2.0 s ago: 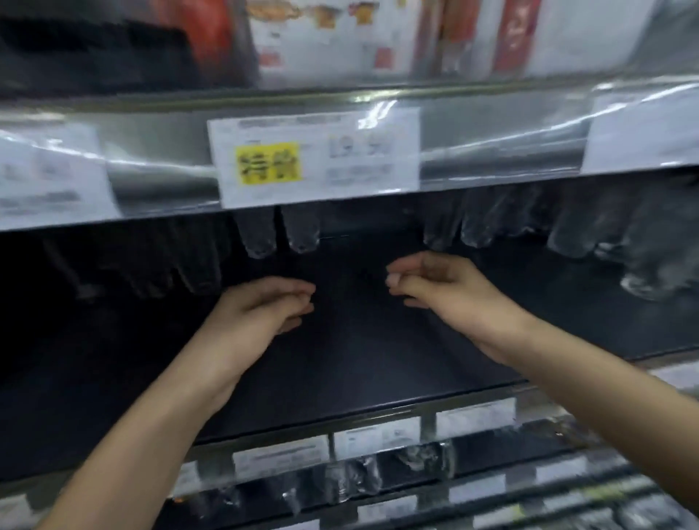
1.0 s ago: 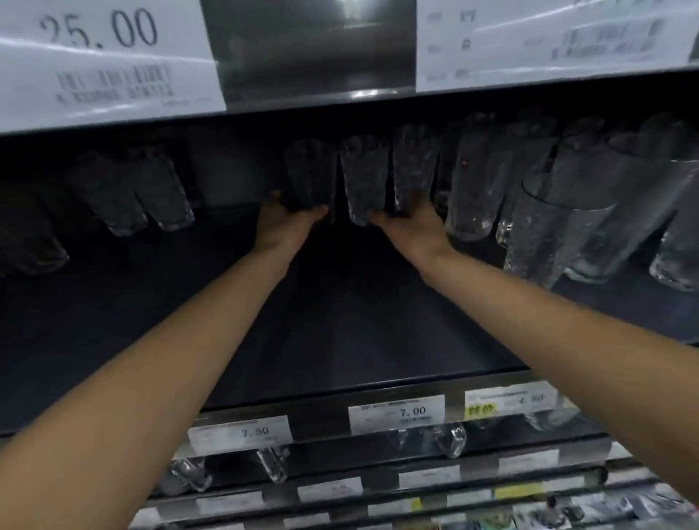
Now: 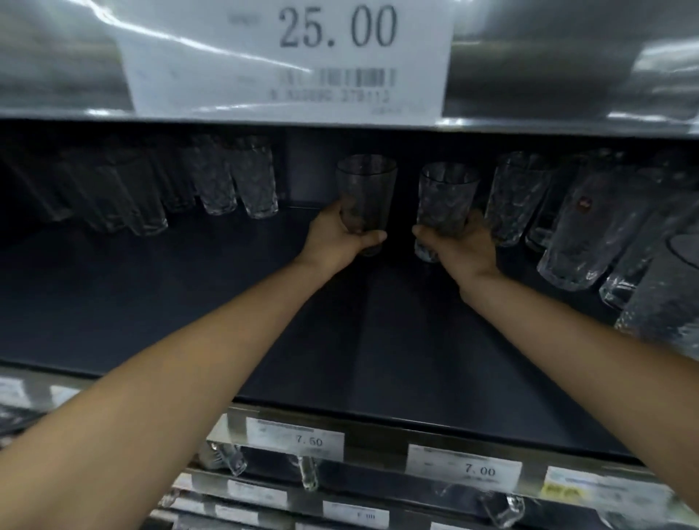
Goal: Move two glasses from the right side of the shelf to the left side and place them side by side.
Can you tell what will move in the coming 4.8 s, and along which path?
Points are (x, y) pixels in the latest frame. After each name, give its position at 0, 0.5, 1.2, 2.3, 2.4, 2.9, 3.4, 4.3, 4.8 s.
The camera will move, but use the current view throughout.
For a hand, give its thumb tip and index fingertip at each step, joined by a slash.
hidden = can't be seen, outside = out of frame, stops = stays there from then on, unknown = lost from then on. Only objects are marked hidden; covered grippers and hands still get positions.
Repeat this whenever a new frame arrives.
tapered hammered glass: (366, 202) (198, 234) (42, 231) (53, 214) (55, 214) (57, 213) (62, 213) (62, 214) (47, 213)
diamond-patterned glass: (442, 210) (352, 233) (199, 230) (175, 201) (177, 201) (184, 196) (188, 193) (185, 193) (181, 193)
left hand: (385, 234)/(358, 209) (225, 272)/(200, 236) (67, 269)/(68, 241) (67, 242)/(60, 211) (69, 242)/(62, 211) (75, 242)/(63, 212) (79, 243)/(67, 213) (75, 245)/(71, 213) (35, 246)/(46, 237)
right hand: (414, 226)/(447, 213) (318, 255)/(355, 236) (173, 250)/(214, 232) (146, 214)/(197, 204) (148, 212)/(199, 202) (153, 207)/(212, 196) (157, 204)/(214, 197) (157, 205)/(210, 199) (139, 220)/(194, 210)

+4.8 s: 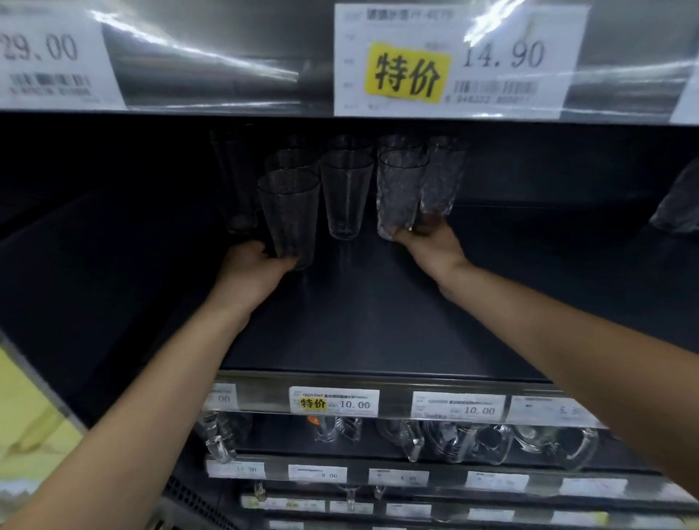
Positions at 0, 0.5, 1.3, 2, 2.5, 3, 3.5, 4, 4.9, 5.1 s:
tapered hammered glass with gold rim: hidden outside outside outside outside (581, 270) (387, 263) (349, 256) (352, 224) (351, 220)
tall gold-rimmed glass: hidden hidden outside outside outside outside (530, 269) (467, 275) (476, 275) (476, 274)
left hand: (299, 253)/(286, 243) (470, 281)/(481, 278) outside outside outside (634, 300)/(590, 261) (426, 289)/(381, 248) (379, 283)/(337, 248) (374, 243)/(325, 226) (371, 240)/(325, 224)
right hand: (386, 223)/(412, 211) (621, 290)/(609, 275) outside outside outside outside (485, 306)/(516, 265) (421, 306)/(451, 266) (430, 310)/(453, 273) (430, 309)/(451, 274)

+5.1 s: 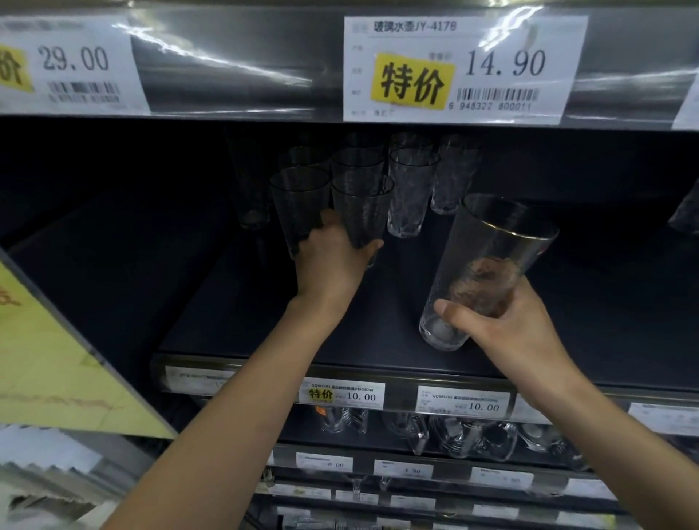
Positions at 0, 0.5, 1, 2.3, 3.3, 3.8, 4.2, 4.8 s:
tall gold-rimmed glass: (484, 273) (484, 274) (471, 271) (225, 211) (229, 193) stops
left hand: (380, 238)/(336, 221) (379, 234)/(335, 222) (344, 245)/(322, 240) (219, 352)/(214, 312) (220, 353)/(214, 312) (220, 351)/(214, 311) (224, 347)/(213, 313) (271, 321)/(258, 307)
right hand: (436, 307)/(459, 273) (436, 309)/(461, 276) (425, 307)/(448, 273) (206, 242)/(245, 211) (203, 222)/(249, 203) (207, 221)/(253, 203) (222, 236)/(262, 212) (364, 329)/(354, 310)

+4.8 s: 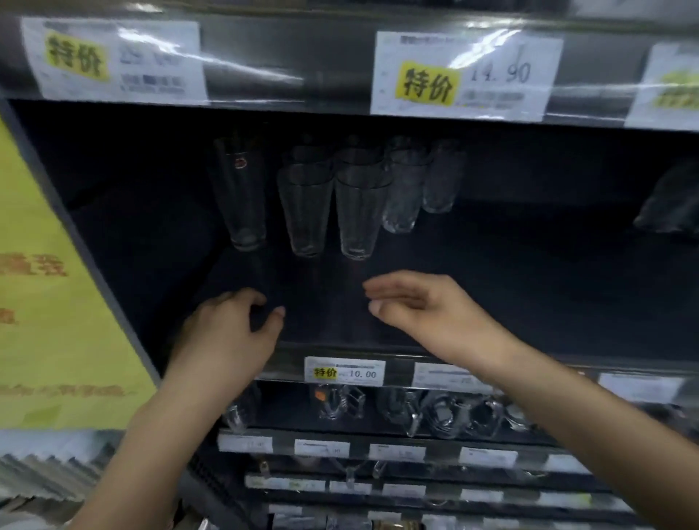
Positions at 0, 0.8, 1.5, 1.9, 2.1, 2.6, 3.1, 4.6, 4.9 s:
bark-textured glass with red sticker: hidden outside outside outside outside outside outside (488, 259) (460, 257)
diamond-patterned glass: hidden outside outside outside outside outside outside (611, 262) (573, 257)
left hand: (282, 303)/(267, 292) outside outside outside outside outside outside (509, 291)/(480, 249) (481, 290)/(455, 249)
right hand: (370, 308)/(360, 291) outside outside outside outside outside outside (572, 281)/(586, 244) (537, 288)/(550, 244)

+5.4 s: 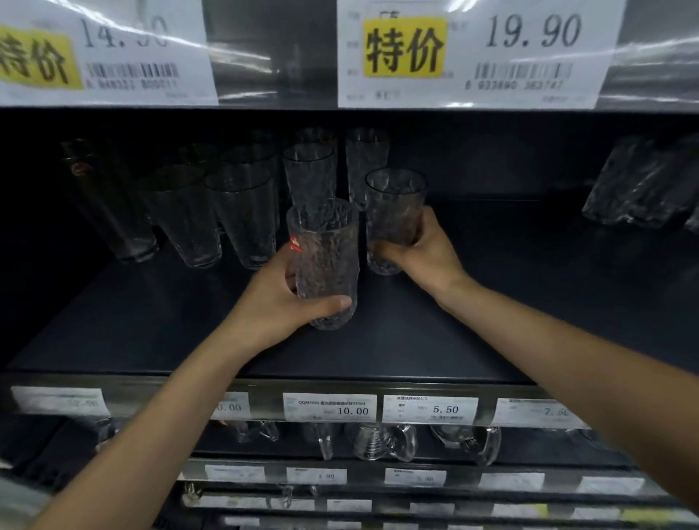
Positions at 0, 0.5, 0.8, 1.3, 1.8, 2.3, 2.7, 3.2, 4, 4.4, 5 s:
bark-textured glass with red sticker: (325, 263) (326, 265) (326, 264) (326, 264) (325, 265) (327, 265) (332, 265) (431, 236) (423, 176) (418, 167) (416, 163)
diamond-patterned glass: (392, 221) (374, 197) (367, 191) stops
left hand: (346, 302)/(328, 254) (347, 304)/(329, 252) (347, 302)/(329, 253) (349, 303)/(329, 252) (348, 302)/(328, 254) (347, 303)/(327, 258) (364, 299)/(329, 252) (452, 265)/(424, 235) (444, 195)/(406, 183) (439, 184)/(403, 181) (436, 182)/(403, 177)
right hand: (367, 245)/(396, 212) (355, 216)/(380, 200) (350, 210)/(374, 196) (347, 209)/(373, 195) (348, 209)/(376, 189) (352, 215)/(383, 192) (478, 266)/(472, 243) (491, 282)/(484, 250) stops

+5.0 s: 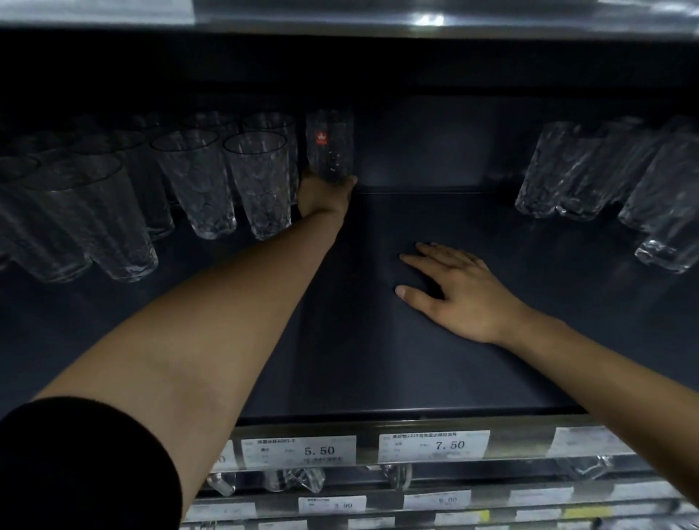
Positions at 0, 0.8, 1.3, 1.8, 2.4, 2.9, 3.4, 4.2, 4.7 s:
diamond-patterned glass: (547, 169) (547, 169) (547, 169) (547, 169) (548, 169) (532, 194) (375, 231) (176, 272) (190, 253)
straight faceted clear glass: (676, 223) (676, 223) (676, 223) (676, 223) (681, 215) (659, 230) (530, 260) (387, 266) (382, 264)
left hand: (355, 174)/(322, 169) (354, 195)/(319, 182) (477, 249)/(485, 244) (616, 214)/(599, 206) (592, 187)/(536, 164) (566, 214)/(546, 193) (412, 267)/(403, 243) (217, 301)/(197, 275) (224, 282)/(198, 238)
right hand: (399, 287)/(399, 251) (401, 287)/(404, 255) (602, 281)/(600, 267) outside (653, 227)/(685, 209) (627, 252)/(640, 233) (497, 293)/(509, 257) (339, 297)/(375, 257) (337, 291)/(370, 258)

